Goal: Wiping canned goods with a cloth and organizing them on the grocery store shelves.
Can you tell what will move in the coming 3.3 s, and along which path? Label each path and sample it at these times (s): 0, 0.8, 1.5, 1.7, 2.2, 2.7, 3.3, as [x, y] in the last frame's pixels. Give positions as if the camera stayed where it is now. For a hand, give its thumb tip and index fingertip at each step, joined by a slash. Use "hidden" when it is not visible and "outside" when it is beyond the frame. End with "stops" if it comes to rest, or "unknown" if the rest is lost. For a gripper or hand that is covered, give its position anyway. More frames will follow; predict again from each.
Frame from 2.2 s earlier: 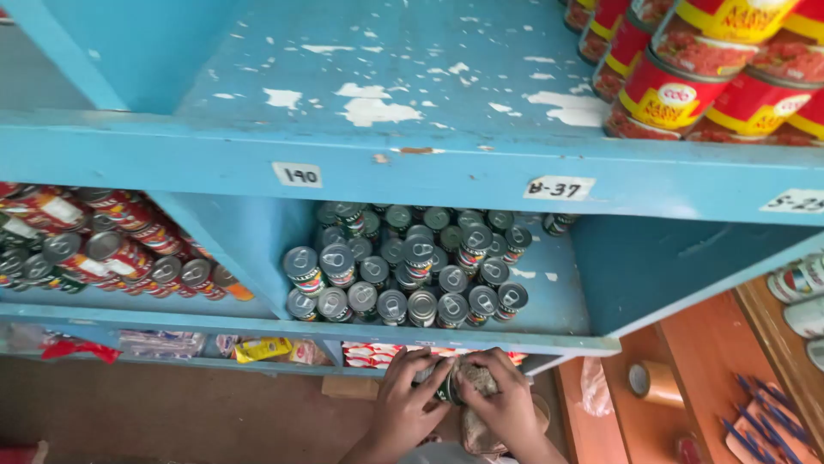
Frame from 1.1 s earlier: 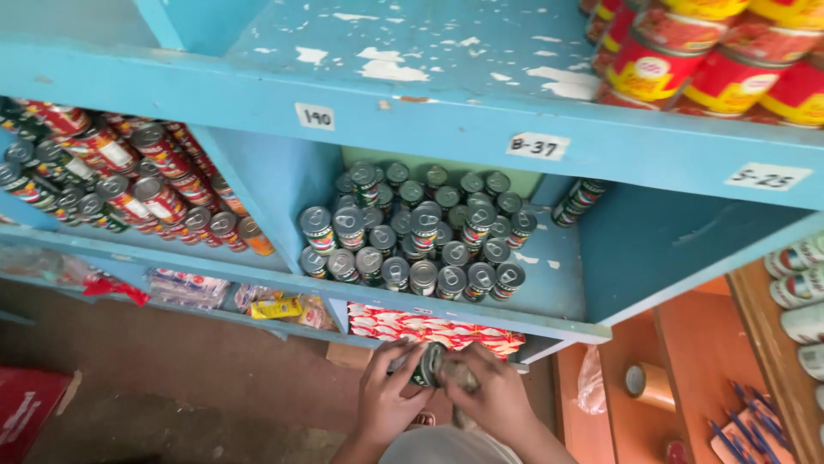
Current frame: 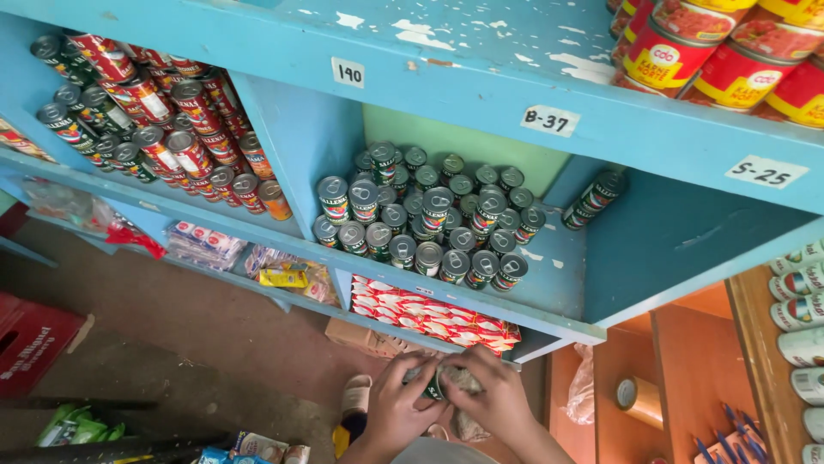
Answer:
green sardine can: [434, 383] [383, 286] [366, 264] [378, 267] [416, 290] [462, 337] [502, 357]
grey-brown cloth: [463, 393] [413, 310] [399, 300] [416, 294] [446, 331] [490, 365] [528, 382]
left hand: [444, 396]/[439, 359] [394, 315]/[392, 273] [377, 288]/[380, 252] [385, 292]/[390, 258] [416, 316]/[424, 278] [462, 359]/[472, 322] [492, 377]/[504, 339]
right hand: [446, 382]/[449, 364] [398, 305]/[401, 288] [384, 289]/[389, 276] [407, 282]/[414, 270] [433, 327]/[436, 312] [473, 363]/[476, 344] [513, 372]/[521, 354]

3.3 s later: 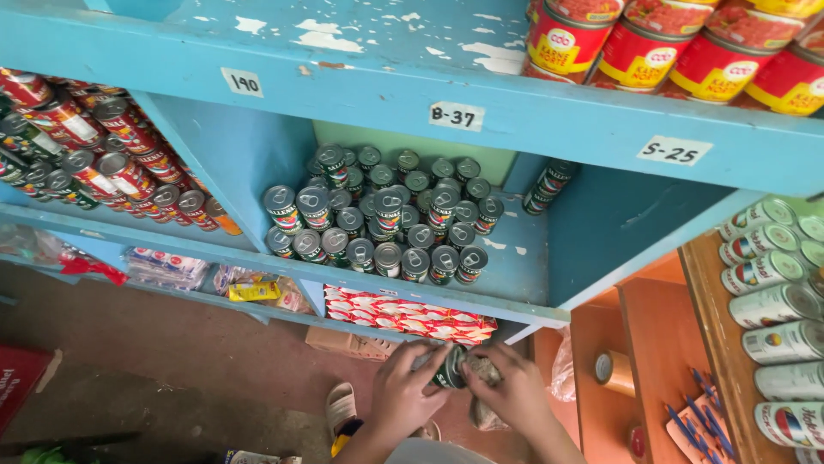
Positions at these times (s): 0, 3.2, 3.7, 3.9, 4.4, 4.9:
green sardine can: [447, 366] hidden hidden outside stops
green sardine can: [471, 264] hidden hidden hidden [465, 259] [469, 285]
grey-brown cloth: [483, 383] hidden hidden hidden [458, 304] [481, 324]
left hand: [445, 383]/[452, 345] outside outside [334, 107]/[322, 104] [414, 363]/[421, 360] [395, 363]/[380, 332]

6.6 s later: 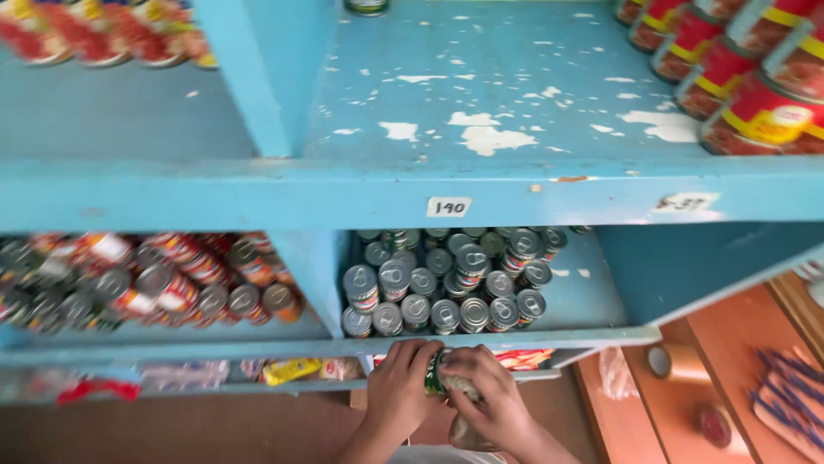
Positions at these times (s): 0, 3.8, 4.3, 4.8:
green sardine can: [439, 372] [369, 404] [357, 403] [394, 383]
grey-brown cloth: [463, 393] [406, 394] [394, 393] [416, 363]
left hand: [437, 386]/[441, 346] [391, 425]/[387, 372] [382, 426]/[376, 368] [410, 397]/[402, 349]

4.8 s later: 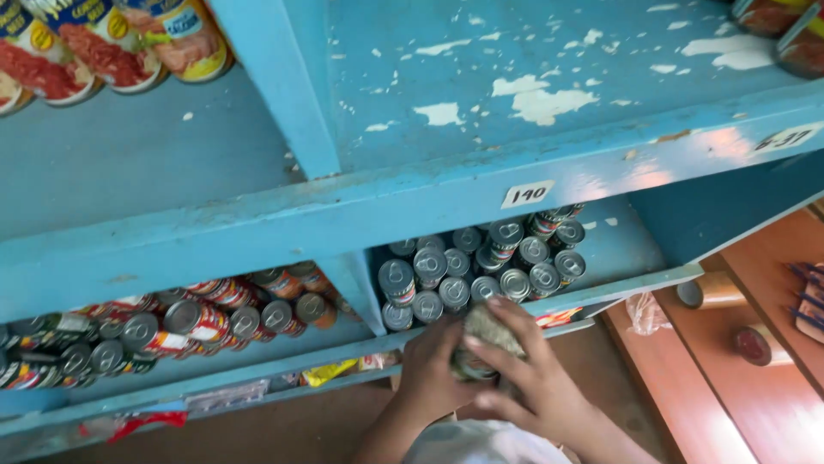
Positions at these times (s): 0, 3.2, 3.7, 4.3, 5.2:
green sardine can: [469, 361] [539, 368] [522, 361] [503, 387] [478, 423]
grey-brown cloth: [493, 338] [580, 369] [554, 344] [536, 374] [522, 423]
right hand: [484, 390]/[483, 338] [546, 388]/[553, 347] [539, 351]/[544, 337] [515, 399]/[523, 374] [498, 423]/[498, 388]

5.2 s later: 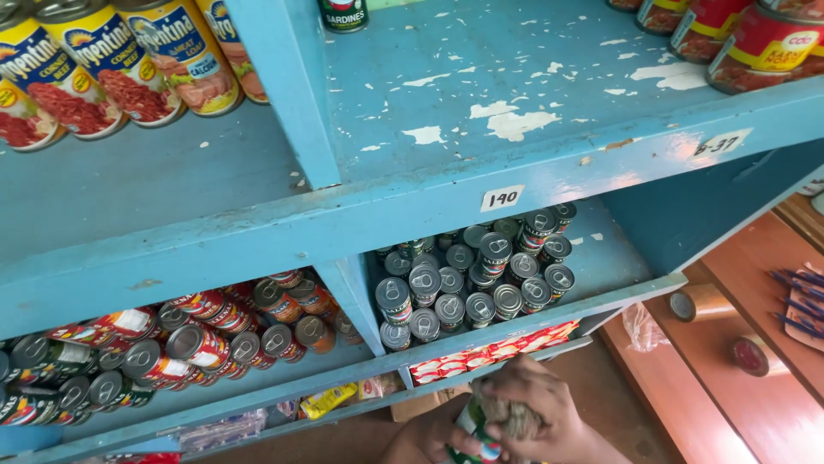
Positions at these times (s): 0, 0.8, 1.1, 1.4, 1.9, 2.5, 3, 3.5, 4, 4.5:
green sardine can: [475, 432] [471, 393] [479, 378] [501, 378] [540, 375] [537, 358] [504, 350] [492, 351] [479, 359] [474, 356]
grey-brown cloth: [512, 418] [500, 392] [512, 374] [532, 378] [580, 377] [580, 356] [540, 349] [527, 348] [515, 355] [509, 359]
left hand: [472, 440]/[494, 404] [490, 426]/[480, 368] [496, 398]/[483, 348] [523, 404]/[505, 352] [551, 403]/[547, 348] [541, 382]/[540, 334] [514, 374]/[508, 326] [506, 377]/[493, 326] [496, 382]/[479, 334] [487, 379]/[475, 330]
right hand: [490, 420]/[488, 385] [480, 397]/[487, 350] [493, 388]/[511, 336] [521, 389]/[527, 338] [566, 387]/[580, 335] [553, 367]/[582, 322] [518, 366]/[543, 312] [507, 367]/[526, 314] [492, 374]/[510, 319] [488, 382]/[509, 326]

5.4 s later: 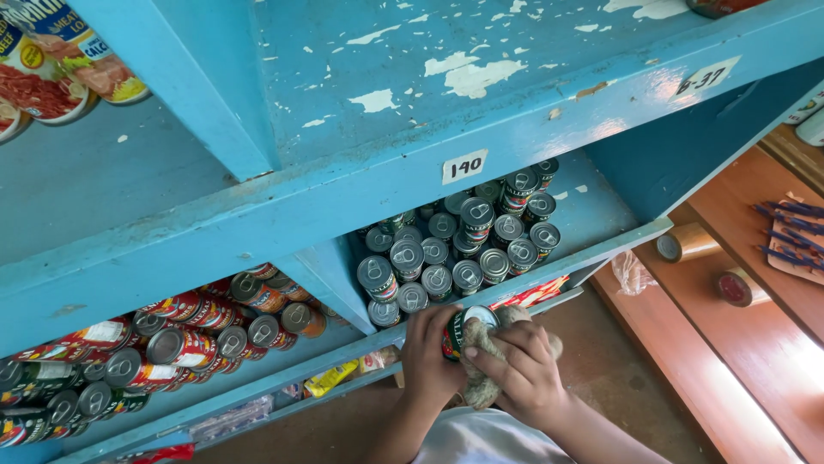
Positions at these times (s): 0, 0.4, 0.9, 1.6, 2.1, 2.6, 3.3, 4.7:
green sardine can: [466, 333] [464, 341] [467, 338] [487, 320] [520, 304] [554, 328] [527, 331] [517, 320]
grey-brown cloth: [488, 358] [496, 338] [510, 351] [525, 337] [568, 298] [612, 299] [573, 293] [564, 305]
left hand: [467, 352]/[459, 308] [476, 359]/[461, 314] [460, 346]/[456, 308] [494, 339]/[484, 292] [546, 330]/[531, 285] [545, 339]/[576, 303] [521, 334]/[542, 297] [525, 315]/[489, 279]
right hand: [472, 372]/[472, 344] [498, 365]/[497, 298] [499, 343]/[504, 328] [507, 343]/[515, 322] [543, 310]/[543, 286] [581, 299]/[574, 285] [548, 291]/[541, 283] [547, 285]/[538, 277]

